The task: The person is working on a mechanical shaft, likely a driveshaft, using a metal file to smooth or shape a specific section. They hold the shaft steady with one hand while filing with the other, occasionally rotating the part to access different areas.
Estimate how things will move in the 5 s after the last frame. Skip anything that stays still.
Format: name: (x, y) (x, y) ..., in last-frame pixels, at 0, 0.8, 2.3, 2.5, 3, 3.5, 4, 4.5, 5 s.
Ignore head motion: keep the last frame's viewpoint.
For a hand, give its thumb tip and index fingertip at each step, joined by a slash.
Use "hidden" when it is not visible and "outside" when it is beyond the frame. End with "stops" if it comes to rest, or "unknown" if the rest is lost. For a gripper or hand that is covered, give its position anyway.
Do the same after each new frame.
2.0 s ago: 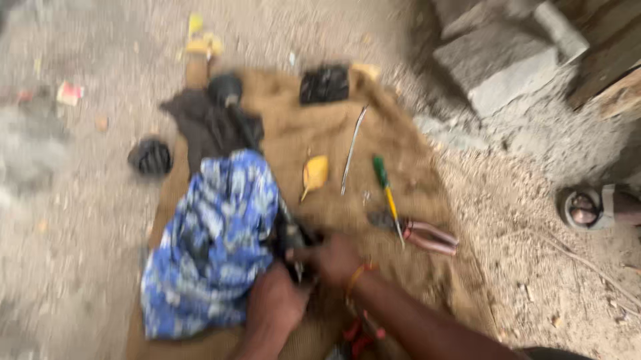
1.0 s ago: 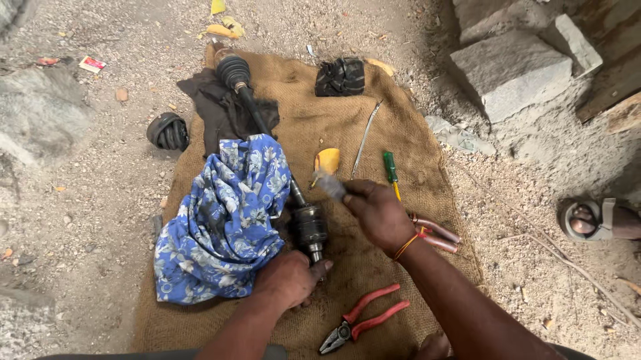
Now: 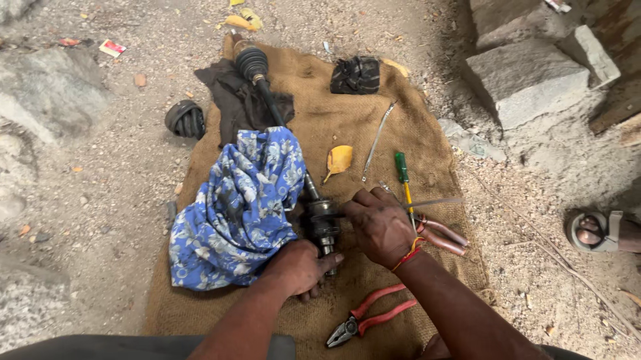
long flat metal file: (401, 207) hidden (400, 166) (396, 170) (427, 173) (411, 173) (414, 168) (415, 172) (411, 186)
right hand: (352, 224)/(339, 210) (336, 231)/(329, 219) (405, 150)/(410, 145) (391, 171)/(405, 161) (372, 195)/(382, 189) (361, 194)/(371, 192) (362, 187)/(370, 185) (363, 192)/(375, 186) (350, 208)/(349, 214)

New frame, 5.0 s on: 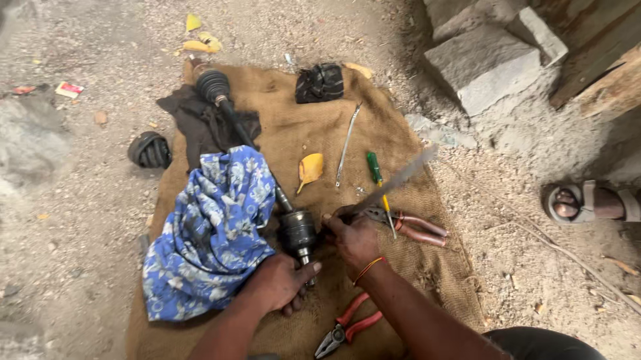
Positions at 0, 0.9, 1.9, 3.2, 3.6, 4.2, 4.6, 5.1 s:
long flat metal file: (382, 191) (363, 184) (382, 180) (380, 204) (369, 196) (379, 193) (359, 178) (384, 158)
right hand: (326, 220)/(326, 226) (313, 213)/(316, 206) (322, 210)/(329, 203) (328, 211)/(333, 213) (320, 211)/(324, 213) (323, 211)/(327, 210) (312, 210)/(316, 203) (315, 205)/(325, 200)

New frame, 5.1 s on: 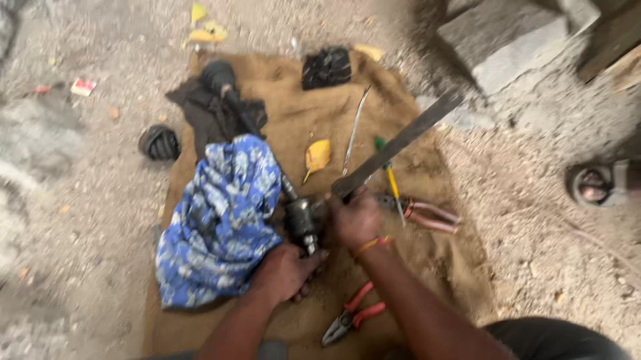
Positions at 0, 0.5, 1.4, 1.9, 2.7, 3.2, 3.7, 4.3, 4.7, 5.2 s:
long flat metal file: (395, 146) (351, 150) (417, 157) (403, 126) (411, 205) (396, 224) (427, 248) (414, 254) (410, 263) (391, 265)
left hand: (324, 254)/(309, 278) (323, 252)/(313, 271) (293, 268)/(272, 263) (232, 157)/(259, 157) (326, 243)/(326, 257) (319, 237)/(325, 255) (332, 259)/(326, 279) (341, 264)/(321, 281) (342, 261)/(331, 278) (328, 269)/(326, 279)
right hand: (324, 196)/(335, 192) (312, 207)/(319, 198) (417, 178)/(424, 150) (426, 149)/(419, 135) (360, 193)/(356, 184) (363, 224)/(351, 206) (346, 230)/(353, 218) (335, 240)/(340, 229) (327, 243)/(323, 225) (316, 242)/(314, 226)

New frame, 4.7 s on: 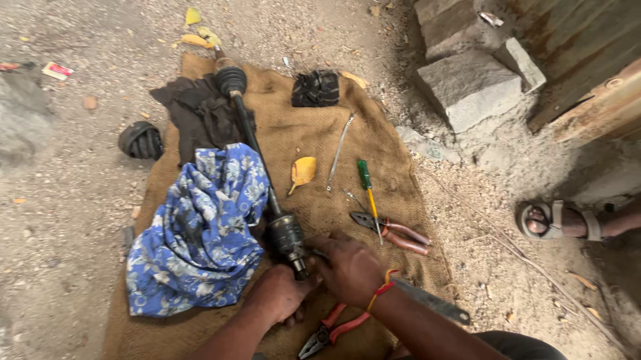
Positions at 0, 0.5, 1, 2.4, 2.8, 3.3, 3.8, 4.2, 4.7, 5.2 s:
long flat metal file: (391, 283) (372, 284) (371, 286) hidden hidden hidden (381, 243) (359, 243) (365, 249) (371, 255)
left hand: (320, 277)/(306, 295) (303, 285)/(301, 296) (307, 283)/(302, 297) (305, 264)/(299, 277) (304, 263)/(302, 278) (306, 263)/(302, 275) (304, 262)/(300, 275) (305, 263)/(301, 274) (307, 265)/(303, 276) (304, 264)/(294, 276)
right hand: (311, 259)/(306, 241) (299, 257)/(296, 241) (299, 266)/(292, 247) (299, 234)/(297, 225) (293, 239)/(281, 227) (295, 239)/(277, 223) (336, 239)/(321, 226) (306, 245)/(294, 224) (306, 250)/(294, 228) (319, 243)/(305, 221)

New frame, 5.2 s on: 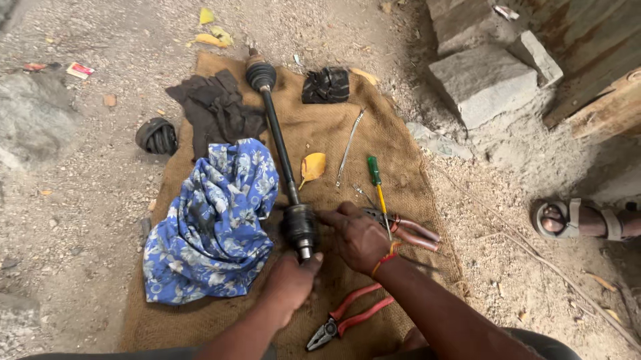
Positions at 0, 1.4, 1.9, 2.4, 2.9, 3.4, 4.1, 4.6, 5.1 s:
long flat metal file: (386, 249) hidden (393, 227) (401, 233) (409, 239) (417, 245) (395, 246) (375, 233) (373, 235)
left hand: (319, 257)/(309, 268) (324, 260)/(324, 271) (324, 259)/(320, 270) (325, 261)/(324, 271) (327, 261)/(323, 270) (323, 256)/(322, 264) (317, 264)/(312, 272) stops
right hand: (335, 237)/(320, 215) (312, 232)/(299, 215) (349, 224)/(345, 216) (304, 229)/(295, 219) (328, 235)/(312, 215) (349, 232)/(338, 223) (347, 226)/(343, 220) (332, 225)/(331, 219) (322, 235)/(310, 214)

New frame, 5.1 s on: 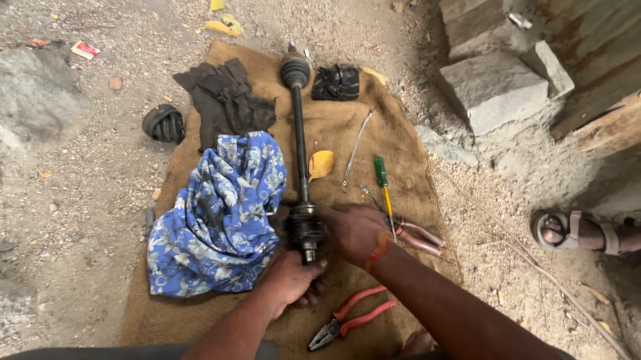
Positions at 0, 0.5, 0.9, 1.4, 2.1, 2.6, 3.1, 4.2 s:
long flat metal file: (381, 235) (380, 238) (386, 241) (394, 245) (391, 242) (391, 245) (392, 264) (383, 261)
left hand: (325, 263)/(320, 272) (324, 262)/(317, 273) (324, 260)/(319, 270) (324, 260)/(316, 273) (327, 260)/(317, 273) (324, 260)/(318, 272) (315, 262)/(311, 270) (314, 259)/(300, 273)
right hand: (329, 233)/(318, 211) (337, 233)/(334, 222) (339, 243)/(334, 223) (337, 249)/(325, 229) (326, 237)/(321, 220) (323, 233)/(320, 216) (321, 246)/(319, 231) (320, 224)/(313, 204)

